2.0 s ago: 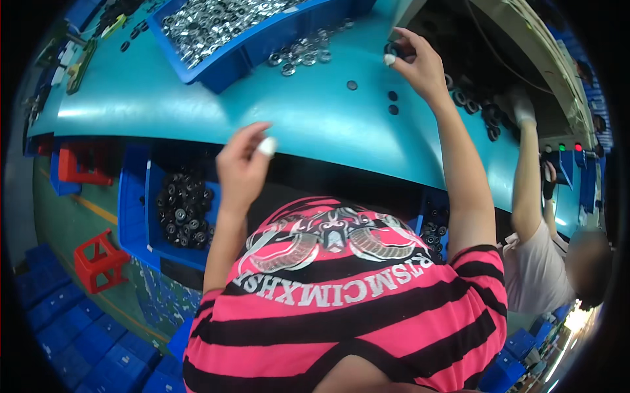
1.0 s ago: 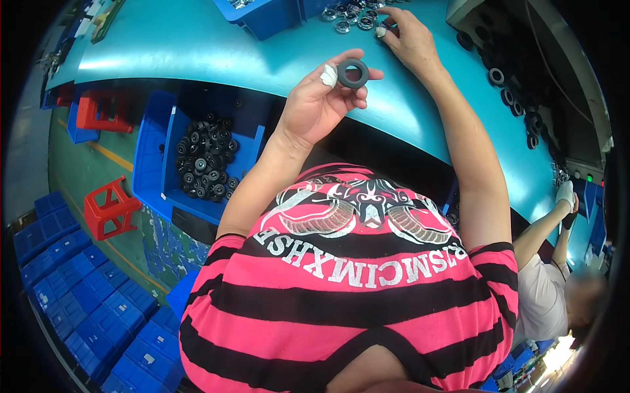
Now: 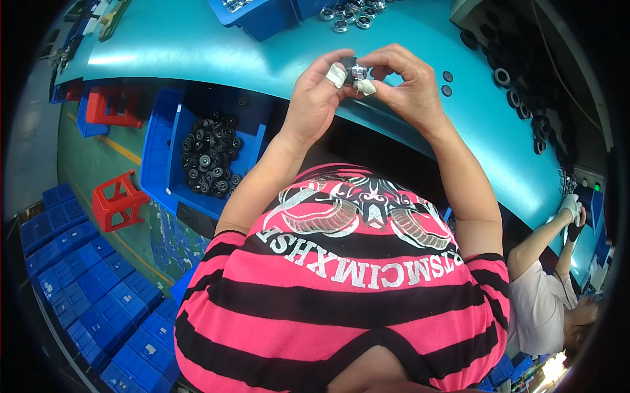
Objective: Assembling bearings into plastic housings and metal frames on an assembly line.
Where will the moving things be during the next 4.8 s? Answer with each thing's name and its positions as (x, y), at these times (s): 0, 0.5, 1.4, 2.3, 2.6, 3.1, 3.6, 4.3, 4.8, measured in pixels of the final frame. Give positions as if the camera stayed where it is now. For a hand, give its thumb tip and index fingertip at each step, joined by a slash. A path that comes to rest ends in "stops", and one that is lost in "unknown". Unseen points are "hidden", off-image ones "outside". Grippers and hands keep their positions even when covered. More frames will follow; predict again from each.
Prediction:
black rubber ring: (348, 70) (342, 68) (343, 67) (343, 66) (349, 68) (362, 74) (346, 68) (276, 89) hidden
chrome metal hub: (359, 73) (353, 76) (351, 73) (348, 70) (350, 68) (365, 74) (346, 68) (276, 89) hidden
left hand: (339, 69)/(352, 52) (350, 73)/(350, 57) (348, 69)/(354, 57) (350, 72)/(351, 51) (361, 80)/(361, 51) (373, 92)/(371, 66) (353, 82)/(345, 57) (284, 100)/(274, 76) (191, 78)/(184, 60)
right hand: (368, 83)/(363, 64) (359, 87)/(356, 57) (358, 86)/(353, 69) (367, 78)/(355, 63) (368, 75)/(354, 64) (371, 69)/(358, 74) (371, 61)/(355, 62) (371, 64)/(364, 67) unknown

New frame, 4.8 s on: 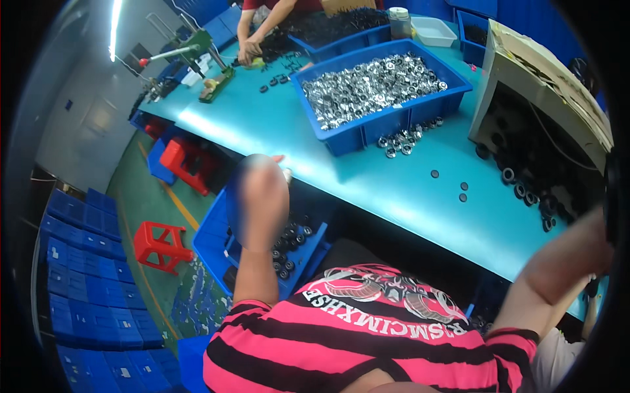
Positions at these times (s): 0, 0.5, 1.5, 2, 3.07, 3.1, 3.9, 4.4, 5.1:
left hand: (282, 175)/(281, 161) (351, 201)/(353, 188) (346, 198)/(349, 188) (359, 199)/(362, 190) (375, 206)/(380, 197) (376, 206)/(380, 197) (437, 211)/(445, 205) (456, 210)/(461, 207) (457, 209)/(461, 206)
right hand: (564, 161)/(565, 142) (592, 242)/(594, 237) (580, 256)/(580, 255) (577, 254)/(576, 253) (601, 235)/(601, 227) (601, 236)/(602, 227) (543, 167)/(543, 150) (519, 103)/(531, 91) (492, 104)/(504, 86)

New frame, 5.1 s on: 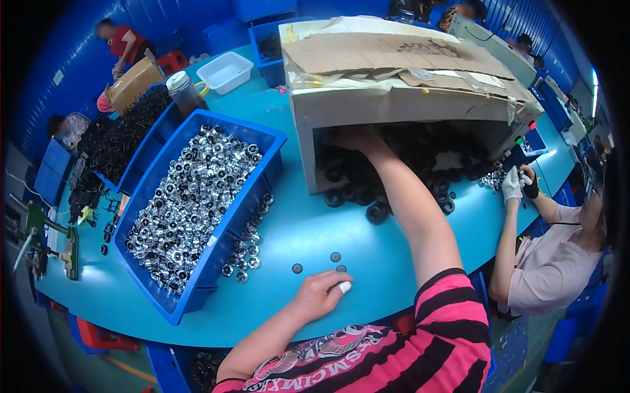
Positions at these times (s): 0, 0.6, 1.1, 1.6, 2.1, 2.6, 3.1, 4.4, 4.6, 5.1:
bunch of black rubber rings: (364, 198) (364, 198) (394, 199) (433, 165) (432, 193) (423, 194) (421, 193) (395, 189) (394, 186) (406, 165)
right hand: (324, 135)/(328, 104) (311, 120)/(317, 95) (389, 201)/(374, 185) (408, 169)/(415, 135) (414, 203)/(422, 177) (405, 204)/(413, 181) (401, 203)/(408, 183) (378, 206)/(391, 175) (373, 202)/(384, 182) (411, 161)/(418, 155)

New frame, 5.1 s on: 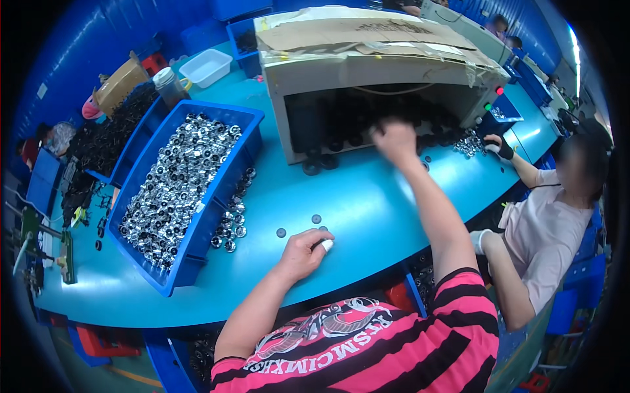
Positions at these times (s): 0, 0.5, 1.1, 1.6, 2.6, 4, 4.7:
black rubber ring: (312, 167) (312, 167) (312, 170) (272, 209) (258, 209) stops
chrome metal hub: hidden hidden hidden hidden (259, 181) (272, 208) (267, 211)
bunch of black rubber rings: (369, 131) (334, 130) (326, 140) (326, 140) (326, 140) hidden hidden
left hand: (328, 245)/(331, 239) (330, 243)/(331, 237) (325, 237)/(329, 231) (266, 210)/(273, 193) (242, 212)/(257, 192) (256, 209)/(266, 192) (265, 207)/(266, 198)
right hand: (375, 129)/(383, 124) (326, 113)/(336, 117) (322, 178)/(317, 172) (294, 207)/(281, 203) (262, 188)/(254, 179) (278, 215)/(273, 201) (280, 211)/(272, 192)

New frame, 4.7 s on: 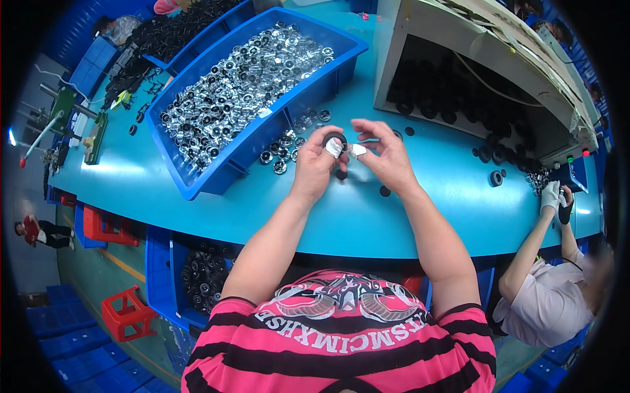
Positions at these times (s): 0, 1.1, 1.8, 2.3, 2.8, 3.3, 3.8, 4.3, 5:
black rubber ring: (335, 142) (337, 142) (345, 141) (347, 145) (343, 146) (202, 274) hidden hidden hidden
chrome metal hub: (339, 145) (340, 145) (345, 141) (349, 145) (344, 146) (202, 274) hidden hidden hidden
black rubber ring: (395, 137) (395, 137) (395, 137) (395, 137) (395, 138) (395, 139) (320, 172) (296, 169) (289, 175)
left hand: (339, 140)/(343, 131) (338, 142)/(344, 130) (350, 155)/(348, 126) (349, 159)/(350, 132) (357, 157)/(344, 134) (207, 278)/(190, 266) (319, 181)/(317, 155) (285, 176)/(296, 158) (275, 178)/(291, 165)
right hand: (353, 151)/(352, 128) (347, 154)/(342, 137) (358, 148)/(347, 136) (358, 147)/(346, 138) (363, 139)/(355, 130) (397, 153)/(398, 131) (332, 185)/(320, 147) (314, 145)/(307, 129) (326, 159)/(323, 138)

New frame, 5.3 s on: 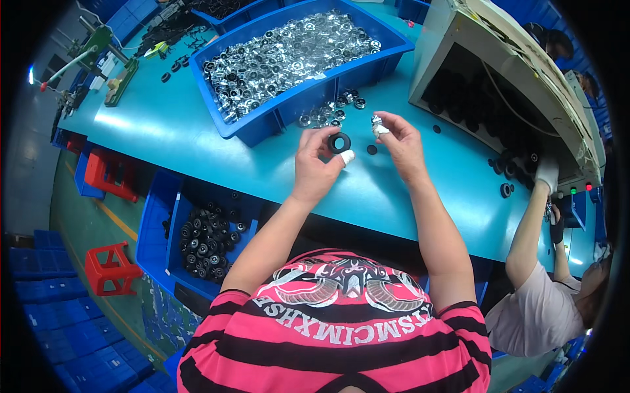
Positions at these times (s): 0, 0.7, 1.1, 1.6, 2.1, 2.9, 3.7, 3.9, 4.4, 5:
black rubber ring: (339, 142) (342, 139) (343, 144) (338, 145) (335, 147) (337, 147) (302, 179) (205, 232) hidden hidden
chrome metal hub: (377, 121) (354, 141) (350, 148) (342, 149) (339, 150) (338, 149) (303, 179) (205, 231) hidden hidden
black rubber ring: hidden hidden hidden hidden hidden hidden hidden (436, 106) (431, 101) (330, 140)
left hand: (350, 156)/(337, 131) (342, 147)/(344, 128) (346, 149)/(350, 134) (341, 146)/(345, 137) (339, 144)/(343, 138) (341, 152)/(345, 136) (320, 184)/(304, 156) (218, 235)/(199, 216) (301, 189)/(298, 163) (312, 134)/(333, 122)
right hand: (375, 131)/(374, 115) (354, 149)/(354, 132) (354, 155)/(351, 139) (349, 155)/(345, 144) (348, 159)/(343, 145) (362, 147)/(346, 136) (393, 128)/(388, 119) (430, 110)/(434, 100) (427, 105)/(430, 96) (366, 109)/(368, 94)

